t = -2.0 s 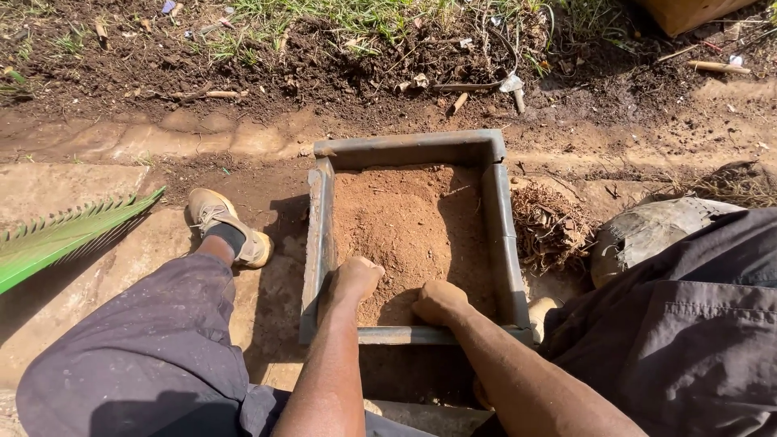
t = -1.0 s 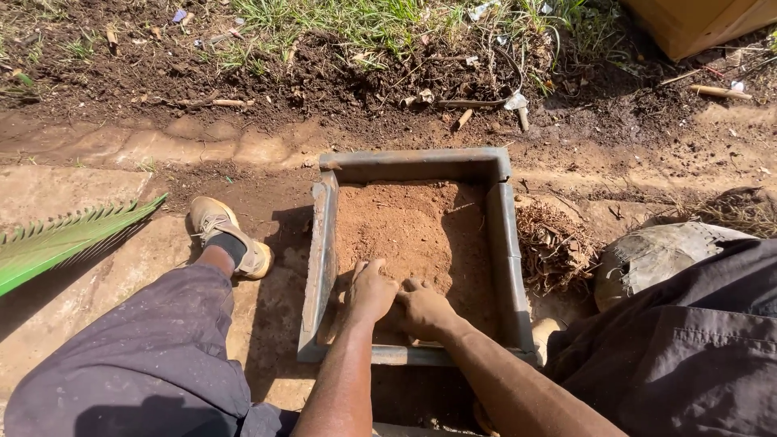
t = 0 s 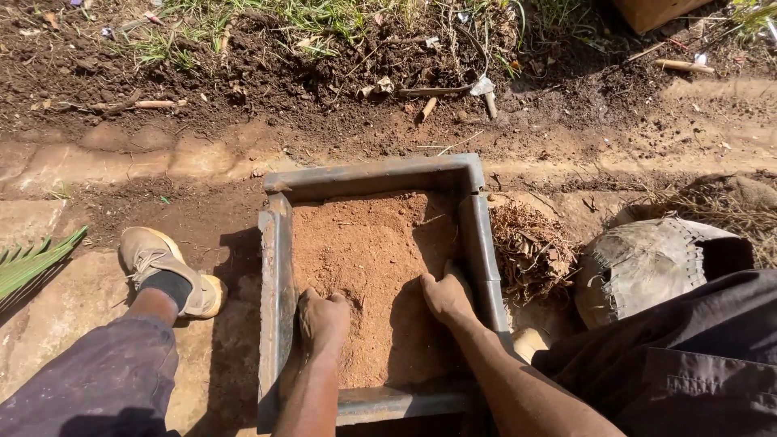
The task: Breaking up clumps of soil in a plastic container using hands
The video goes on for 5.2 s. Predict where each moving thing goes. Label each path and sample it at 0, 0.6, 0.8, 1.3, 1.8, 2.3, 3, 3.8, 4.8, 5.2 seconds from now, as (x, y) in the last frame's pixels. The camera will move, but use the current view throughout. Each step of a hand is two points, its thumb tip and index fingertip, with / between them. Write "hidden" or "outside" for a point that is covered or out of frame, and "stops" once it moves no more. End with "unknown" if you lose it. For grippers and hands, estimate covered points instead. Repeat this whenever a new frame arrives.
reddish-brown soil: (374, 285) (377, 282) (375, 286) (373, 280) (380, 285) (376, 280) (371, 283) (375, 277) (376, 275) (378, 268)
left hand: (337, 299)/(311, 292) (345, 309)/(334, 303) (360, 299)/(348, 297) (368, 337)/(350, 308) (348, 312)/(337, 301) (362, 325)/(350, 312) (343, 341)/(332, 332) (382, 384)/(346, 358) (342, 300)/(348, 289) (347, 298)/(351, 295)
right hand: (423, 272)/(441, 284) (386, 293)/(389, 293) (388, 282)/(396, 285) (412, 294)/(422, 300) (408, 285)/(416, 285) (383, 335)/(391, 330) (384, 342)/(398, 337) (374, 378)/(383, 361) (417, 262)/(425, 289) (438, 325)/(447, 326)

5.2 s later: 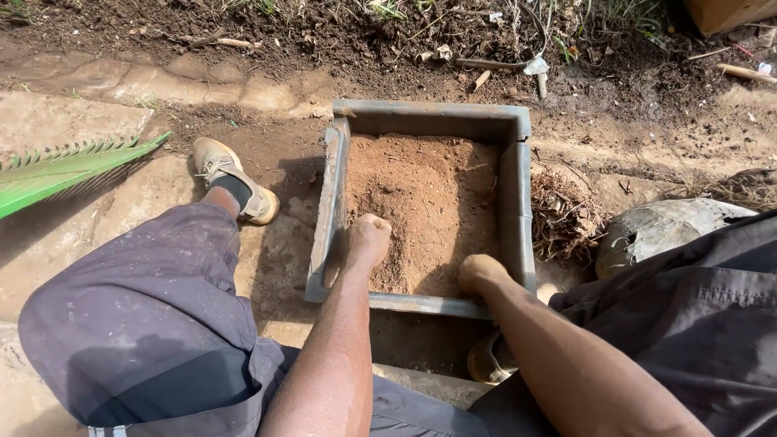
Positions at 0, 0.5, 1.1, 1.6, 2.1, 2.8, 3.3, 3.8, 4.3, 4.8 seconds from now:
left hand: (388, 231)/(390, 231) (385, 240)/(390, 240) (391, 242)/(395, 242) (388, 246)/(395, 248) (392, 245)/(394, 248) (397, 243)/(398, 245) (393, 240)/(397, 239) (373, 230)/(375, 210) (399, 242)/(397, 225) (395, 251)/(393, 238)
right hand: (462, 278)/(470, 282) (464, 273)/(467, 281) (448, 243)/(459, 259) (476, 217)/(471, 217) (470, 218)/(465, 221) (456, 216)/(453, 208) (461, 211)/(456, 219) (387, 274)/(390, 236) (423, 245)/(431, 242) (422, 194)/(442, 170)

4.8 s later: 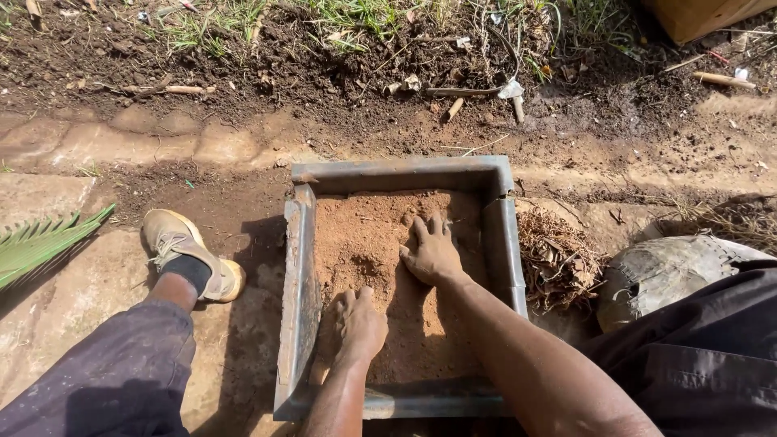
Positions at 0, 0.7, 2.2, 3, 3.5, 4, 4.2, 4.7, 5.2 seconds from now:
reddish-brown soil: (391, 277) (393, 279) (399, 270) (392, 283) (398, 283) (403, 297) (410, 281) (399, 281) (395, 274)
left hand: (375, 317)/(371, 300) (358, 312)/(356, 301) (353, 321)/(358, 312) (349, 303)/(349, 301) (374, 301)/(378, 300) (362, 290)/(356, 273) (374, 297)/(369, 287) (400, 332)/(375, 300) (385, 311)/(373, 296)
right hand: (398, 252)/(417, 221) (402, 285)/(411, 257) (390, 291)/(386, 289) (407, 260)/(411, 258) (422, 257)/(423, 266) (441, 267)/(447, 303) (431, 268)/(437, 282) (444, 234)/(442, 226) (430, 205)/(441, 210)

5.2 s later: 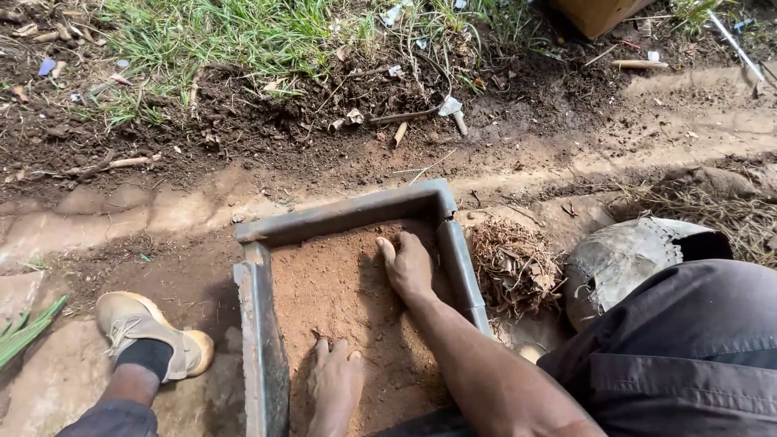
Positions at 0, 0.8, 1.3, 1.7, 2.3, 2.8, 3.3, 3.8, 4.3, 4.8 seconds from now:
left hand: (353, 356)/(341, 341) (333, 339)/(330, 347) (301, 354)/(310, 338) (307, 361)/(318, 349) (317, 349)/(310, 338) (313, 342)/(320, 335) (320, 377)/(327, 372) (316, 388)/(321, 385) (330, 401)/(327, 384) (333, 355)/(326, 347)
right hand: (380, 241)/(394, 242) (380, 315)/(386, 319) (344, 409)/(347, 404) (395, 334)/(405, 330) (376, 323)/(390, 319) (356, 385)/(355, 377) (369, 400)/(369, 375) (407, 366)/(415, 359) (400, 355)/(416, 330) (395, 297)/(427, 270)

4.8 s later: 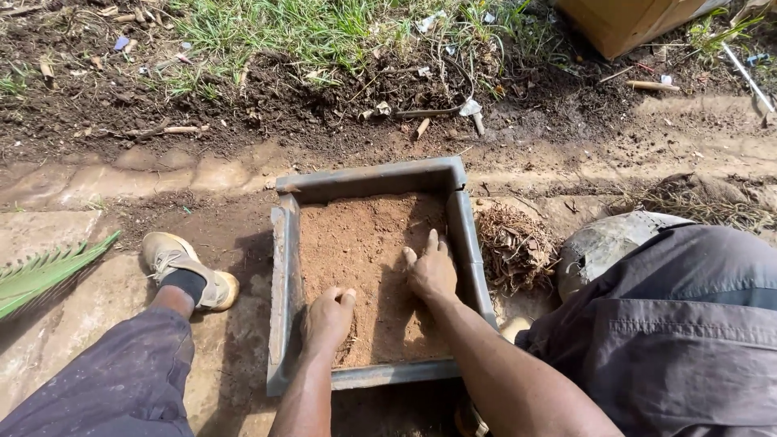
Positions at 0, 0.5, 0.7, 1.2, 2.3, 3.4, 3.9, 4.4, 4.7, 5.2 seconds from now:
reddish-brown soil: (374, 274) (371, 277) (370, 277) (368, 272) (367, 269) (373, 271) (362, 282) (359, 276) (356, 273) (348, 273)
left hand: (347, 294)/(340, 291) (372, 320)/(345, 293) (375, 327)/(347, 298) (372, 320)/(344, 292) (326, 271)/(327, 269) (327, 292)/(332, 283) (334, 288)/(332, 295) (336, 290)/(331, 303) (341, 280)/(337, 296) (342, 315)/(342, 316)
right hand: (406, 250)/(437, 231) (389, 243)/(420, 234) (401, 221)/(421, 202) (391, 218)/(411, 196) (367, 337)/(354, 313) (375, 275)/(372, 268) (391, 226)/(395, 219) (388, 229)/(385, 219) (388, 234)/(389, 239) (402, 231)/(407, 223)

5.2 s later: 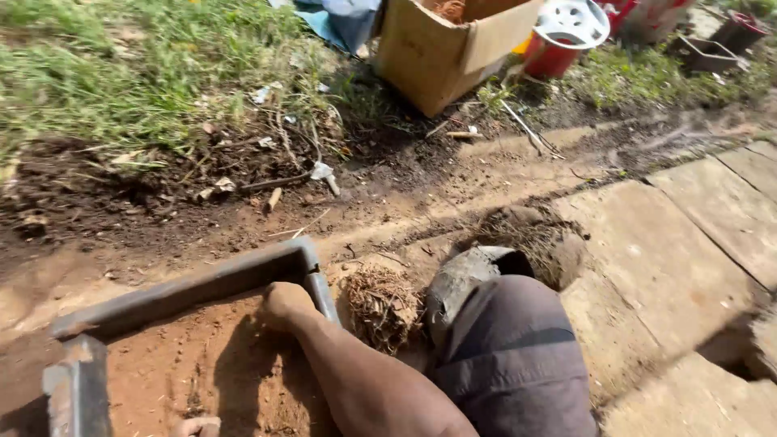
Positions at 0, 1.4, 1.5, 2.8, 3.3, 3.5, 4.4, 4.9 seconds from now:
reddish-brown soil: (206, 370) (224, 366) (228, 366) (243, 355) (235, 367) (238, 363) (235, 363) (242, 358)
left hand: (211, 419)/(211, 420) (199, 399)/(199, 392) (202, 398)/(202, 393) outside (168, 410)/(176, 403) (176, 407)/(173, 393) (190, 409)/(195, 400) (184, 388)/(196, 396)
right hand: (262, 307)/(269, 293) (257, 290)/(250, 279) (258, 291)/(247, 284) (243, 410)/(246, 401) (266, 422)/(256, 426) (258, 388)/(256, 382) (248, 376)/(254, 375) (233, 417)/(238, 399)

